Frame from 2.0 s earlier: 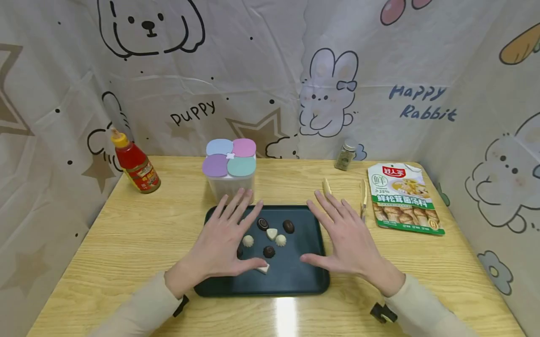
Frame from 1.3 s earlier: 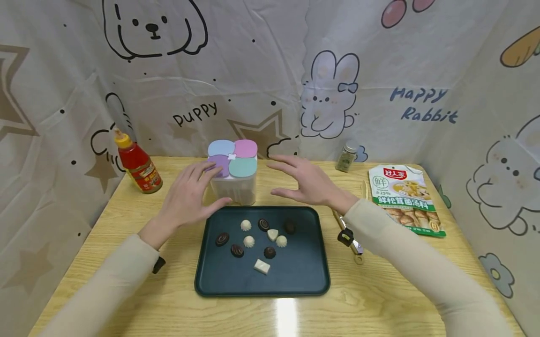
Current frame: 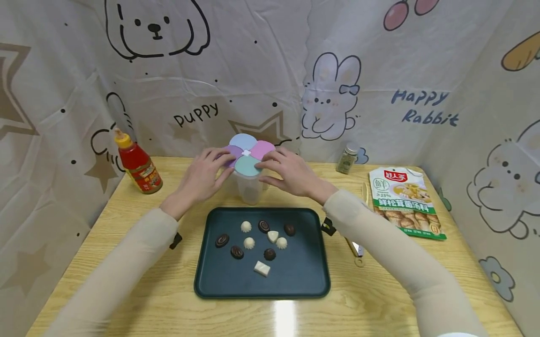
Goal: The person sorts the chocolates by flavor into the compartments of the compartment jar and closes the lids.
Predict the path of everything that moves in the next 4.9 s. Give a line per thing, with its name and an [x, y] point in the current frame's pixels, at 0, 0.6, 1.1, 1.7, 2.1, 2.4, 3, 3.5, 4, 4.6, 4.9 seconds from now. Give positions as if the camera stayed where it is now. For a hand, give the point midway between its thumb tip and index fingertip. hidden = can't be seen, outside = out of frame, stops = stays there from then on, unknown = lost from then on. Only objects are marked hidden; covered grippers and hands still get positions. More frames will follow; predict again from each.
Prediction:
green flip lid: [247, 166] [250, 167] [251, 164] [252, 157] [252, 152] [253, 150] stops
metal tongs with cream tips: [354, 229] [354, 229] [354, 229] [354, 229] [354, 229] [354, 229] [354, 229] [354, 229] [345, 220] stops
left hand: [236, 164] [240, 162] [241, 161] [241, 161] [243, 154] [245, 152] stops
right hand: [258, 174] [253, 173] [253, 170] [262, 159] [263, 154] [273, 152] [335, 190] [360, 218] [352, 221] stops

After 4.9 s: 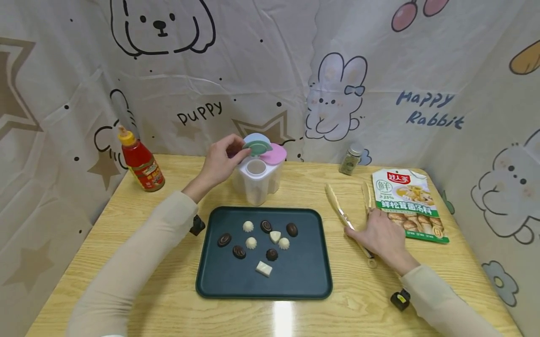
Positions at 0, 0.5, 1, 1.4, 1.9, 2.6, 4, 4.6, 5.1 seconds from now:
metal tongs with cream tips: [356, 219] [360, 211] [356, 209] [348, 220] [336, 242] [329, 247] [306, 180] [297, 177] [306, 188]
oval dark chocolate: [292, 229] [292, 229] [292, 229] [292, 229] [292, 229] [290, 228] [266, 161] [259, 164] [255, 194]
right hand: [356, 226] [363, 215] [360, 211] [356, 222] [345, 243] [335, 248] [319, 185] [307, 179] [316, 189]

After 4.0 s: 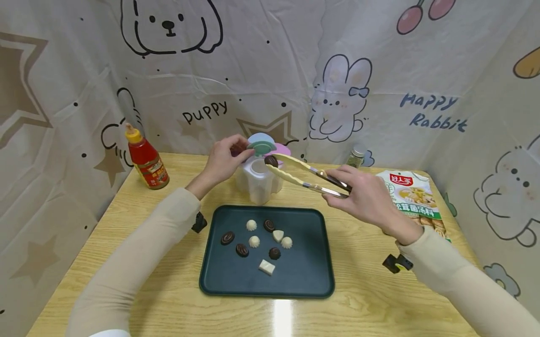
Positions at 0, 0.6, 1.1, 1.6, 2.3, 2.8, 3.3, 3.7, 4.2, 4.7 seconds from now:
metal tongs with cream tips: [314, 179] [304, 176] [313, 187] [315, 214] [307, 221] [307, 221] [308, 221] [316, 209] [317, 181] [306, 171]
oval dark chocolate: [271, 161] [263, 163] [259, 193] stops
oval dark chocolate: [269, 226] [269, 226] [269, 226] [269, 226] [269, 226] [270, 220] [270, 218] [274, 203] [272, 170] [264, 162]
right hand: [323, 185] [311, 179] [320, 189] [321, 215] [312, 222] [313, 222] [313, 221] [322, 211] [325, 185] [314, 174]

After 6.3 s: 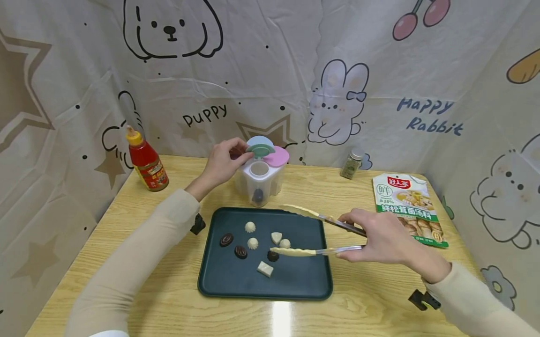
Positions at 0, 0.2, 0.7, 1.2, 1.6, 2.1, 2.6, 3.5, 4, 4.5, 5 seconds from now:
metal tongs with cream tips: [325, 236] [325, 249] [322, 258] [318, 258] [318, 255] [319, 222] [309, 182] [305, 174] [311, 204] [295, 245] [285, 251]
round dark chocolate: [273, 256] [273, 256] [273, 256] [272, 255] [272, 253] [273, 214] [265, 172] hidden hidden hidden hidden
right hand: [337, 237] [336, 249] [330, 258] [325, 259] [325, 255] [330, 225] [323, 187] [318, 179] [324, 209] [305, 245] [295, 250]

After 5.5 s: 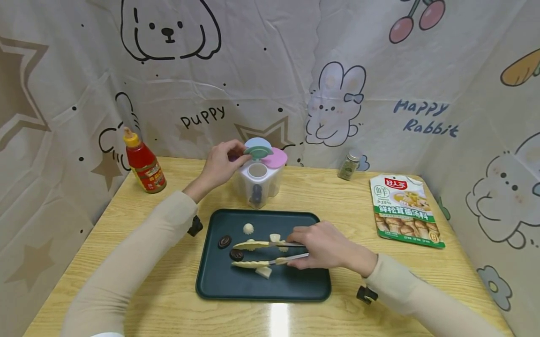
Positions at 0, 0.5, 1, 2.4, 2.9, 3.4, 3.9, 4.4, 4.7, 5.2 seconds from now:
metal tongs with cream tips: [278, 253] [276, 254] [285, 237] [300, 176] [305, 191] [287, 225] [268, 235] [261, 236] [262, 238] [279, 230]
oval dark chocolate: [236, 255] [235, 257] [243, 235] hidden hidden hidden hidden hidden hidden hidden
oval dark chocolate: [224, 242] [224, 242] [224, 242] [224, 242] [224, 242] [224, 242] [224, 242] [224, 242] [224, 245] [240, 232]
right hand: [287, 252] [285, 253] [297, 238] [313, 180] [319, 196] [297, 227] [280, 234] [270, 234] [272, 236] [290, 231]

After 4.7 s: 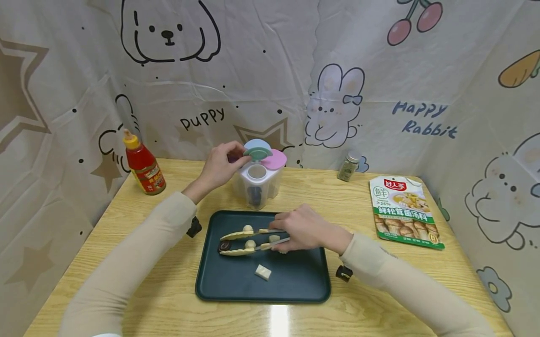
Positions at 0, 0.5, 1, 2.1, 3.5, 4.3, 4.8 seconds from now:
metal tongs with cream tips: [262, 240] [279, 231] [299, 208] [300, 175] [337, 200] [331, 198] [330, 199]
oval dark chocolate: [224, 246] [239, 233] [256, 202] hidden hidden hidden hidden
right hand: [272, 237] [289, 232] [311, 212] [314, 180] [341, 202] [335, 200] [336, 204]

